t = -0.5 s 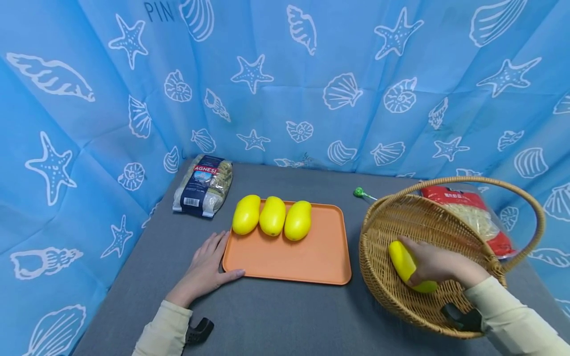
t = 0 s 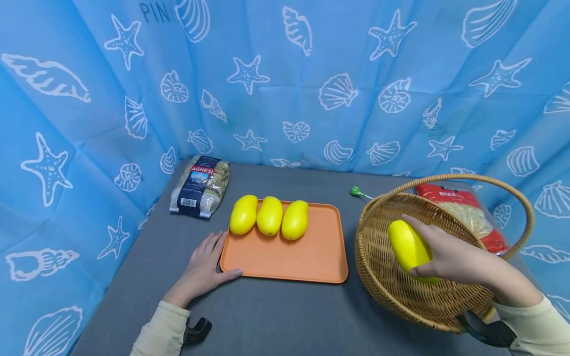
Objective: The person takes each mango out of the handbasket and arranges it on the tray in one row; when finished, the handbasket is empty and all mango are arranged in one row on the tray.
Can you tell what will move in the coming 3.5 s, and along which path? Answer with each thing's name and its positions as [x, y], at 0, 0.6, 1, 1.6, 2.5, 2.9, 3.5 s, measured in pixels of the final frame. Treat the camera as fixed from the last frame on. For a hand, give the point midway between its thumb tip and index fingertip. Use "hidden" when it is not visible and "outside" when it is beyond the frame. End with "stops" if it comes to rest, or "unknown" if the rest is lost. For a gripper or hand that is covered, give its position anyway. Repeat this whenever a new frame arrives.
yellow mango: [411, 250] [378, 260] [348, 252] [317, 242] [319, 222] [320, 221] hidden
right hand: [408, 246] [378, 253] [348, 247] [320, 238] [329, 220] [329, 221] unknown

